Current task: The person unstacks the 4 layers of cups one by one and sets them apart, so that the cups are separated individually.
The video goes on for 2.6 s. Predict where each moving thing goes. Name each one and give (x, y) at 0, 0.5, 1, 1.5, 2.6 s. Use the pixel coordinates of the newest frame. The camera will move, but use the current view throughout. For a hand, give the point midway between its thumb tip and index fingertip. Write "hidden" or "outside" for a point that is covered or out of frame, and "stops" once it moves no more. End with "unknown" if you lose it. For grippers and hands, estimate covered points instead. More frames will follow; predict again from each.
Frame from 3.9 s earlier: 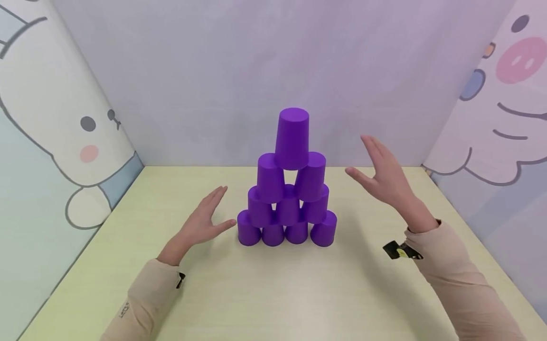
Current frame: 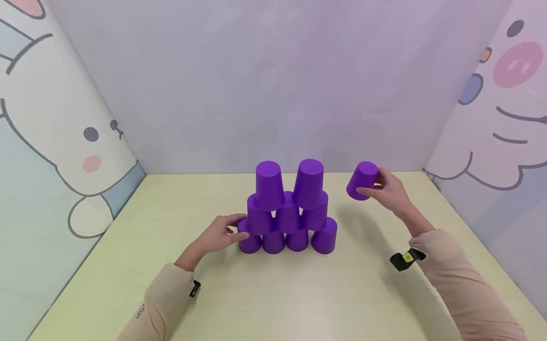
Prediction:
purple plastic cup: (362, 181) (361, 190) (360, 197) stops
right hand: (366, 181) (366, 191) (364, 196) (367, 195) (376, 171)

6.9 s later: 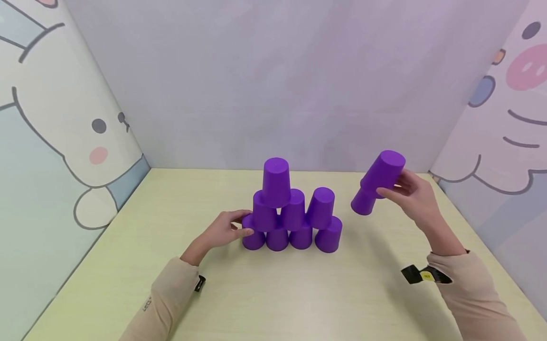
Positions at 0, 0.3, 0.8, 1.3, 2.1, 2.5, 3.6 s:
purple plastic cup: (383, 174) (394, 174) (403, 178) (402, 184) (392, 192) (388, 197) (388, 202)
right hand: (385, 180) (395, 180) (406, 182) (408, 188) (399, 194) (395, 200) (404, 191)

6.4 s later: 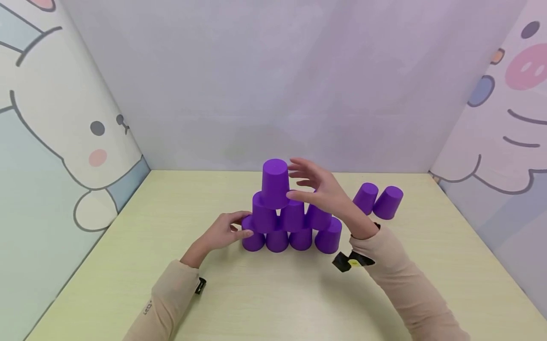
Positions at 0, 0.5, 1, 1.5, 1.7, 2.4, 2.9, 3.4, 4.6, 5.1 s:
purple plastic cup: (275, 184) (275, 184) (277, 183) (286, 183) (292, 181) (317, 181) (336, 183) (356, 182) (381, 199) (390, 208)
right hand: (289, 176) (273, 177) (275, 176) (286, 177) (292, 175) (318, 176) (339, 177) (359, 176) (387, 194) (397, 203)

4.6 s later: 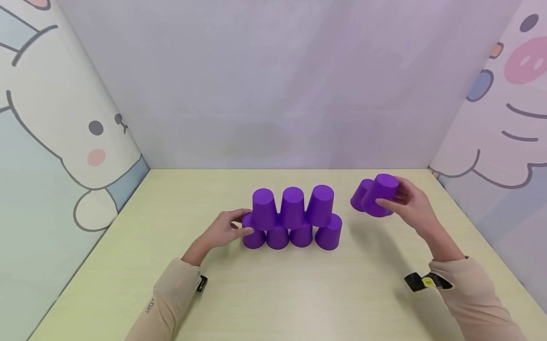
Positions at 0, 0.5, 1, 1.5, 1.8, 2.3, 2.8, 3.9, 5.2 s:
purple plastic cup: (380, 195) (390, 205) (400, 214) (408, 220) (412, 220) (415, 223) stops
right hand: (387, 190) (396, 199) (405, 207) (414, 213) (417, 213) (424, 199) (415, 192) (375, 193) (330, 197)

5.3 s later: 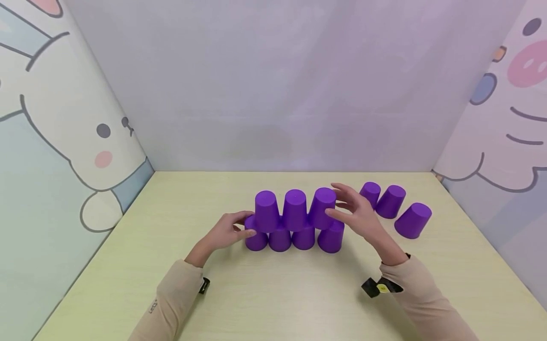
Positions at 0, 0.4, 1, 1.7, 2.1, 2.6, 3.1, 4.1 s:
purple plastic cup: (322, 208) (322, 208) (335, 203) (368, 198) (370, 202) (367, 210) (366, 214) (365, 216)
right hand: (331, 198) (326, 198) (342, 192) (377, 187) (379, 194) (377, 201) (375, 204) (366, 194)

